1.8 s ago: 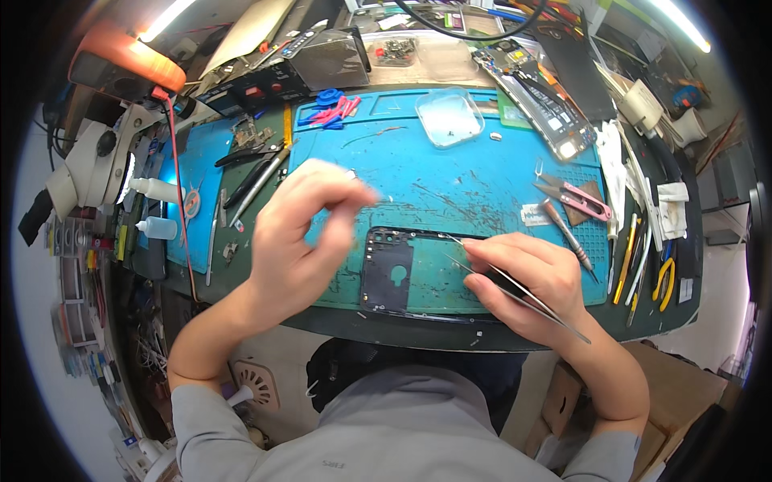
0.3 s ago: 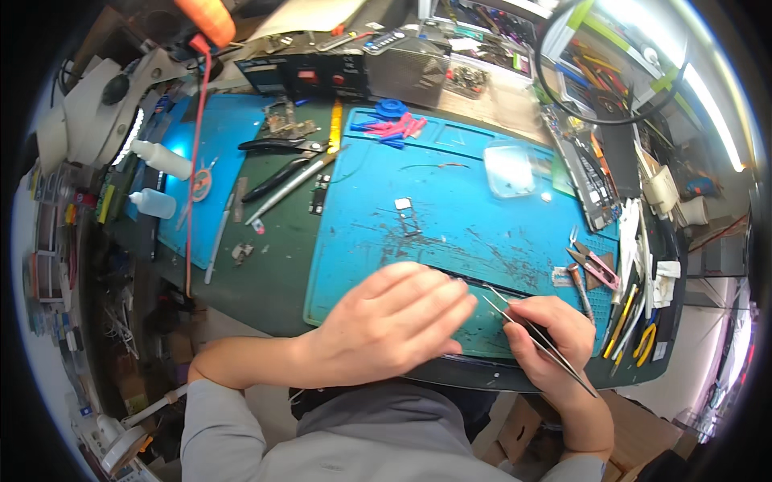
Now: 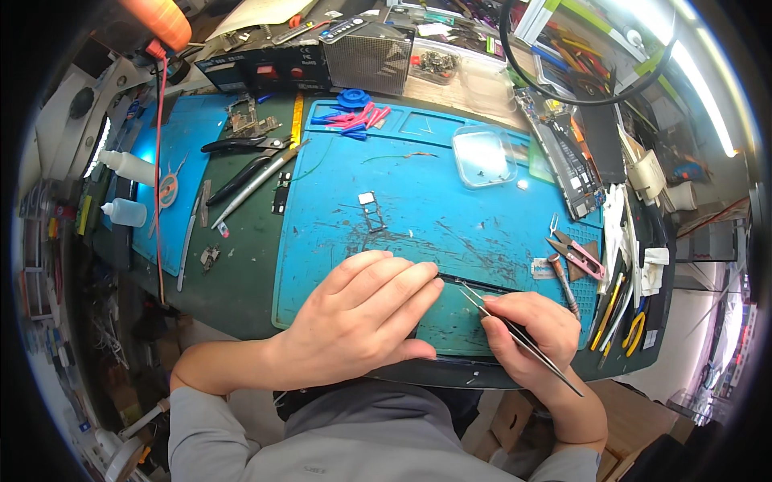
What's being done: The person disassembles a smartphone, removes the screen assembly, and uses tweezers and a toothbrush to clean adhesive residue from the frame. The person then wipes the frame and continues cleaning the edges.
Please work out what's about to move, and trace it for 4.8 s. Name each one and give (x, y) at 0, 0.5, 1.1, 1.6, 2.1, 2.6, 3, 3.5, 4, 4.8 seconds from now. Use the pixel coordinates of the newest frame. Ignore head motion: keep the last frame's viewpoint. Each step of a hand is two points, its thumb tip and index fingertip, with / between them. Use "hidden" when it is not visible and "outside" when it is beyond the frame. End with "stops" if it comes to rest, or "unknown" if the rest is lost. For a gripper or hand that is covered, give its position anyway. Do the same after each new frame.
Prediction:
metal tweezers: (521, 339) (516, 337) (519, 331) (520, 329) (517, 328) (519, 325) (518, 322) (519, 319) (546, 326) (609, 319)
left hand: (433, 354)/(432, 282) (432, 348)/(431, 283) (426, 337)/(426, 284) (422, 329)/(428, 283) (423, 327)/(427, 285) (420, 324)/(427, 286) (414, 318)/(423, 289) (424, 295)/(449, 264) (441, 280)/(478, 254) (433, 266)/(463, 250)
right hand: (481, 319)/(489, 300) (476, 319)/(482, 300) (477, 319)/(480, 302) (476, 314)/(481, 294) (474, 314)/(478, 298) (474, 315)/(475, 294) (474, 315)/(475, 294) (472, 313)/(473, 289) (508, 294)/(507, 281) (607, 291)/(620, 269)

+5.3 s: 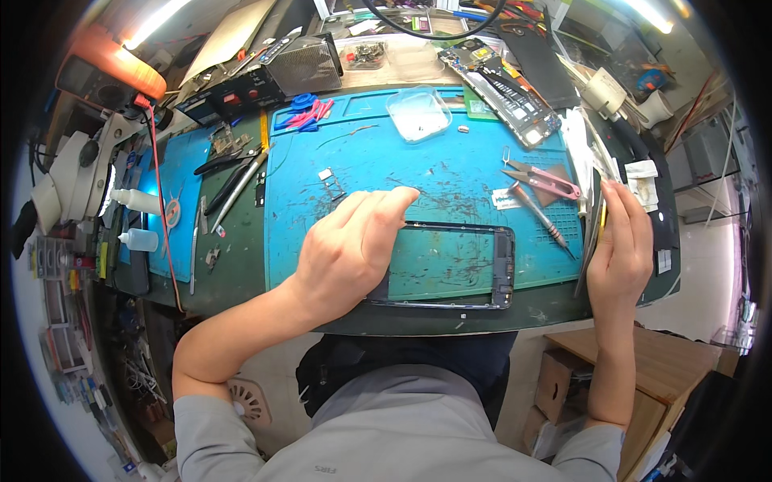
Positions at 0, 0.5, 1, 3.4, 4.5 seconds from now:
dark smartphone frame: (439, 265) (439, 265) (414, 264) hidden (419, 264)
left hand: (390, 220)/(412, 188) (389, 220)/(408, 187) (380, 217)/(399, 182) (293, 194)/(300, 171) (371, 219)/(388, 189)
right hand: (613, 220)/(605, 179) (465, 257)/(443, 221) (456, 259)/(424, 226) unknown

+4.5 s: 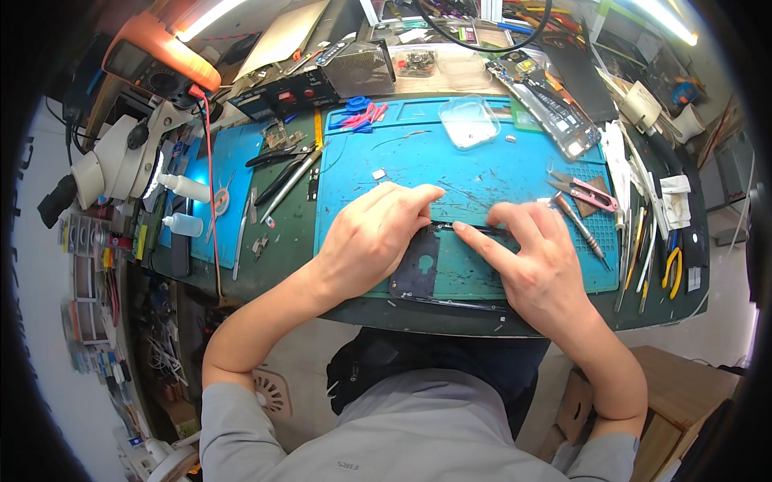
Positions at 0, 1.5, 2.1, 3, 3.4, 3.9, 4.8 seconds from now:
metal tweezers: (627, 260) (627, 260) (683, 260) (513, 285) (513, 267) (511, 264) (516, 256)
left hand: (419, 220)/(439, 192) (276, 190)/(276, 190) (280, 194)/(289, 176) (433, 325)/(439, 220) (440, 330)/(438, 231) (440, 329)/(439, 232) (437, 332)/(437, 224)
right hand: (497, 258)/(467, 228) (640, 245)/(643, 241) (689, 255)/(690, 240) (499, 285)/(503, 248) (499, 280)/(498, 238) stops

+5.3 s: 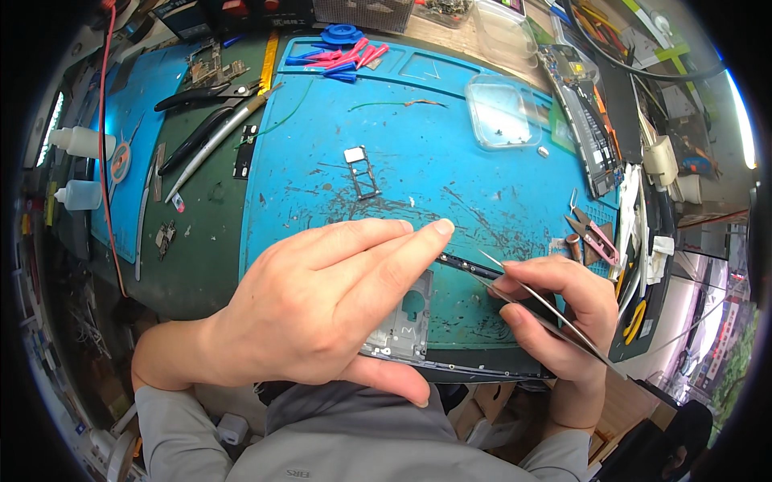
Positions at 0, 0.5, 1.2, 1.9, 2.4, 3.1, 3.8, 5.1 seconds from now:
dark smartphone frame: (444, 313) (444, 312) (442, 312) (443, 314) (440, 317) (443, 313) (444, 311) (424, 333)
metal tweezers: (552, 317) (552, 312) (549, 309) (551, 312) (553, 314) (551, 304) (556, 300) (551, 438)
right hand: (500, 312)/(506, 264) (501, 308)/(508, 260) (503, 308)/(506, 257) (504, 309)/(508, 263) (500, 309)/(508, 262) (499, 299)/(501, 253) (506, 297)/(508, 249) (526, 384)/(544, 327)

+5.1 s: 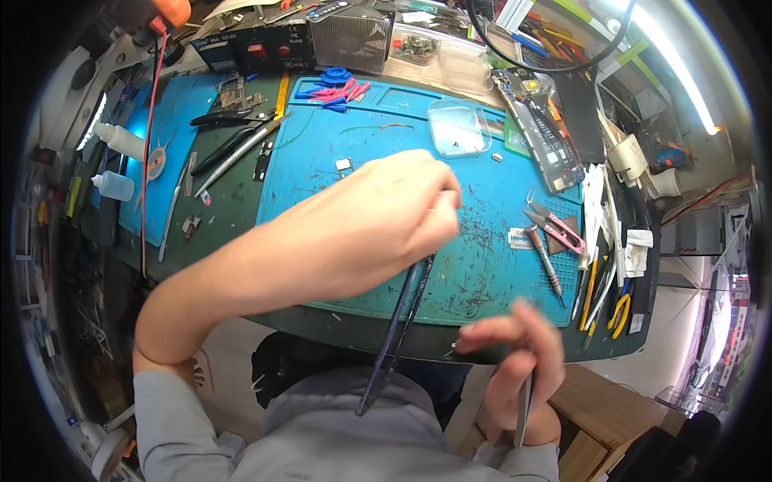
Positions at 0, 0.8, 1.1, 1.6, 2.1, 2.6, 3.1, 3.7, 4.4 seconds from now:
dark smartphone frame: (404, 311) (410, 249) (415, 276) (419, 283) (421, 293) (419, 292) (418, 291) stops
metal tweezers: (523, 404) (518, 277) (584, 309) (480, 346) (479, 341) (477, 341) (478, 340) (480, 338) (485, 340)
left hand: (447, 208)/(448, 205) (344, 299)/(331, 230) (335, 305)/(346, 276) (338, 309)/(357, 296) (338, 318)/(366, 316) (337, 313)/(361, 310) (337, 314)/(360, 306) (339, 305)/(358, 304) (334, 306)/(350, 296)
right hand: (493, 350)/(505, 297) (479, 251)/(491, 223) (573, 312)/(566, 245) (436, 343)/(455, 304) (442, 326)/(452, 307) (439, 327)/(448, 307) (442, 326)/(448, 306) (443, 325)/(449, 305) (444, 327)/(453, 300)

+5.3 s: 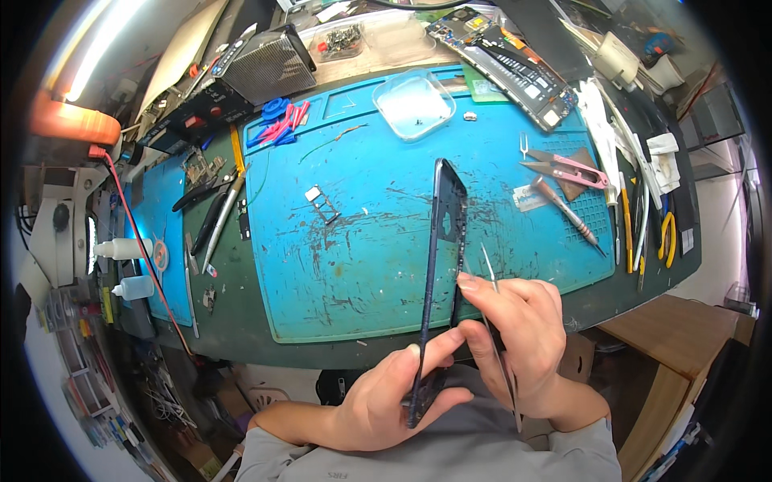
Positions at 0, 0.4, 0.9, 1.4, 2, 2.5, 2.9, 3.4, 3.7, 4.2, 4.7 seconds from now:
dark smartphone frame: (440, 289) (424, 304) (423, 314) stops
left hand: (460, 394)/(421, 346) (466, 390)/(445, 318) (468, 387)/(447, 320) stops
right hand: (456, 327)/(466, 285) (454, 327)/(454, 283) (468, 336)/(477, 300) (470, 323)/(482, 282) (463, 319)/(475, 293) (463, 319)/(475, 291) (465, 323)/(472, 299) (465, 321)/(472, 296) (464, 320)/(473, 295) (465, 318)/(476, 289) (459, 319)/(473, 283)

